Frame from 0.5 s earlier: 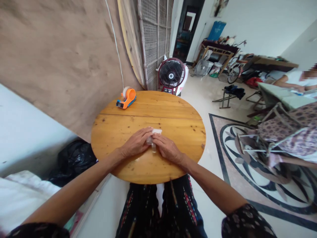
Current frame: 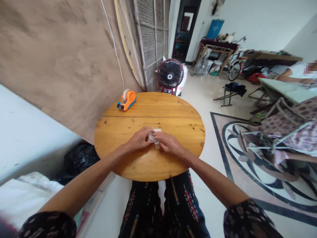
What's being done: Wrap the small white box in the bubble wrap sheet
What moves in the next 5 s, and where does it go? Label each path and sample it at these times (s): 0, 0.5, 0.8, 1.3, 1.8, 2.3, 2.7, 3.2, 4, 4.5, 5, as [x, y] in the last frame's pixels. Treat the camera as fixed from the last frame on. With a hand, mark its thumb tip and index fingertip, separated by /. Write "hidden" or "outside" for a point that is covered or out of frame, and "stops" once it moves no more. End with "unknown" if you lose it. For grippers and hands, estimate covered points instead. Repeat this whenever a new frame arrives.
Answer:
left hand: [153, 140]/[155, 134] [153, 135]/[151, 139] [153, 129]/[151, 127] [151, 129]/[149, 124] [151, 129]/[149, 127] [150, 130]/[149, 131] [150, 129]/[152, 130] [154, 134]/[154, 131] [154, 134]/[153, 125] [154, 137]/[152, 121] [154, 136]/[156, 125]
right hand: [160, 143]/[152, 139] [154, 140]/[155, 126] [154, 132]/[156, 123] [157, 133]/[159, 122] [161, 127]/[161, 122] [155, 128]/[155, 125] [155, 124]/[156, 126] [155, 124]/[156, 127] [158, 132]/[154, 134] [159, 127]/[158, 121] [156, 137]/[153, 122]

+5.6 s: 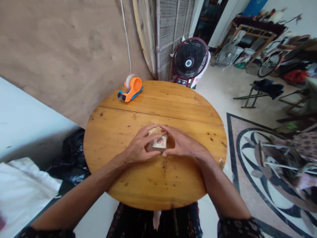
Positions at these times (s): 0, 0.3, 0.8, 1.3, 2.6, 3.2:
left hand: [159, 151]/[162, 136] [156, 150]/[160, 133] [157, 149]/[158, 125] [157, 150]/[163, 140] [157, 147]/[159, 128] [155, 148]/[160, 128]
right hand: [162, 157]/[158, 125] [162, 156]/[158, 127] [161, 150]/[157, 128] [162, 154]/[158, 127] stops

